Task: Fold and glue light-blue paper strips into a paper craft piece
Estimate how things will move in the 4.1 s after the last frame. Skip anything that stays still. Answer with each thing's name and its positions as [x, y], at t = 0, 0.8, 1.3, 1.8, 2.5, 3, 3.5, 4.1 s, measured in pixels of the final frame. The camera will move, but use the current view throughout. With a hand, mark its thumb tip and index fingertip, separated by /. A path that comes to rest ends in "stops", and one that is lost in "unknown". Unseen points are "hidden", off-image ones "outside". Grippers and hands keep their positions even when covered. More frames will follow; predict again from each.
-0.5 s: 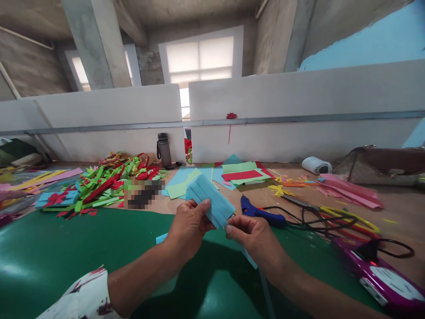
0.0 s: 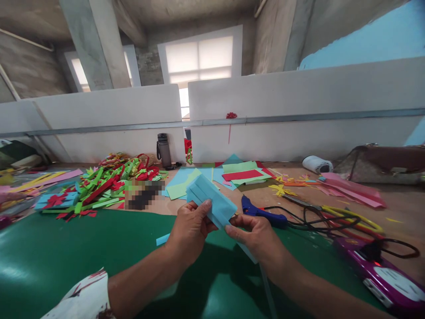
bundle of light-blue paper strips: [212, 200] [211, 200] [212, 201] [215, 201] [218, 205] [215, 205] [215, 204] [202, 195]
left hand: [216, 198]/[214, 200] [216, 199]/[216, 202] [214, 198]/[217, 199] [213, 199]/[217, 199] [201, 185]/[204, 189] [204, 191]/[205, 192] [222, 213]/[220, 217] [217, 209]/[207, 220]
right hand: [224, 227]/[225, 229] [224, 224]/[229, 234] [225, 223]/[234, 233] [225, 223]/[219, 218] [224, 224]/[217, 217] [223, 225]/[217, 218] [228, 224]/[225, 229] [231, 212]/[231, 227]

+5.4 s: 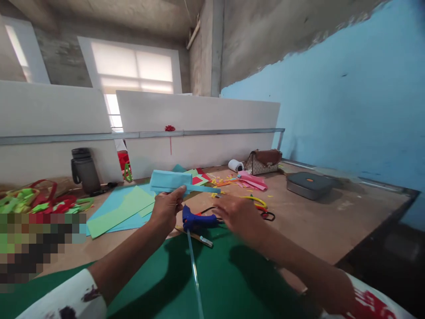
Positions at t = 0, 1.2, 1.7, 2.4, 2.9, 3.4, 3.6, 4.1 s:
bundle of light-blue paper strips: [171, 182] [192, 177] [124, 188] [62, 202] [75, 206] [82, 206] stops
scissors with red and yellow handles: [251, 202] [250, 184] [183, 207] [110, 279] [110, 274] [123, 270] [124, 268] [122, 266]
left hand: [190, 187]/[179, 195] [208, 184]/[198, 189] [145, 191]/[135, 199] [95, 198]/[88, 204] [104, 202]/[99, 205] [112, 202]/[110, 204] stops
right hand: [215, 208]/[215, 211] [254, 190]/[251, 175] [174, 211]/[176, 198] [118, 259]/[128, 264] [119, 254]/[129, 259] [124, 250]/[136, 251] stops

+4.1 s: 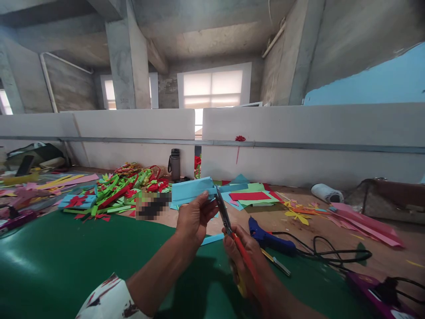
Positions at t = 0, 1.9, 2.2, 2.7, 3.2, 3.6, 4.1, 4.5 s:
bundle of light-blue paper strips: [193, 191] [221, 207] [219, 212] [221, 218] [226, 226] [239, 242] [238, 256] [237, 261]
scissors with red and yellow handles: [233, 241] [219, 262] [227, 264] stops
left hand: [208, 193]/[208, 194] [228, 216]/[213, 219] [227, 221]/[206, 223] [230, 232]/[208, 229] [237, 238]/[215, 234] [233, 216]/[228, 241] [242, 241]/[253, 242] [238, 237]/[250, 246]
right hand: [222, 234]/[223, 238] [215, 259]/[211, 249] [236, 232]/[238, 238] [247, 234]/[238, 231] [251, 247]/[238, 240] [257, 235]/[247, 236] [252, 234]/[245, 243] [249, 239]/[245, 248]

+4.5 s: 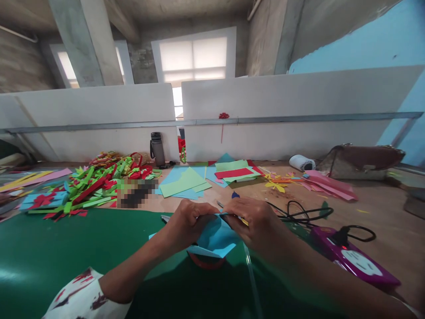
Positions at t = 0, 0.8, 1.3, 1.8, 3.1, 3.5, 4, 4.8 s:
bundle of light-blue paper strips: [214, 236] [207, 231] [201, 218] [198, 212] [206, 238] [210, 243] [213, 246] [215, 245]
blue hot glue gun: [245, 209] [245, 209] [241, 209] [240, 195] [232, 210] stops
left hand: [215, 214]/[228, 220] [207, 210]/[214, 213] [198, 202]/[202, 204] [195, 197]/[201, 200] [210, 215]/[218, 220] [215, 220]/[221, 227] [218, 222]/[226, 228] [218, 224]/[225, 230]
right hand: [226, 214]/[223, 222] [230, 208]/[222, 202] [254, 213]/[242, 200] [253, 200]/[248, 196] [226, 211]/[219, 206] [225, 217]/[221, 221] [230, 217]/[230, 225] [227, 220]/[229, 228]

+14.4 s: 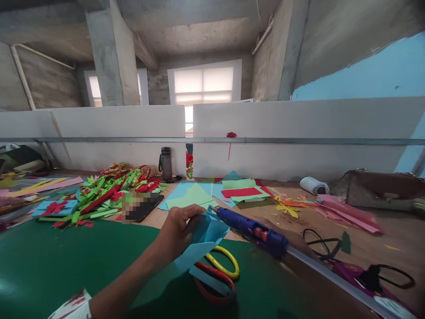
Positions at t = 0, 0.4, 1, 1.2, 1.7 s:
bundle of light-blue paper strips: [203, 239] [203, 239] [201, 235] [204, 244] [215, 258]
blue hot glue gun: hidden hidden hidden [245, 224] [246, 239]
left hand: [202, 215]/[207, 222] [204, 215]/[208, 222] [203, 215]/[206, 219] [206, 219]/[209, 225] [213, 229]/[219, 237]

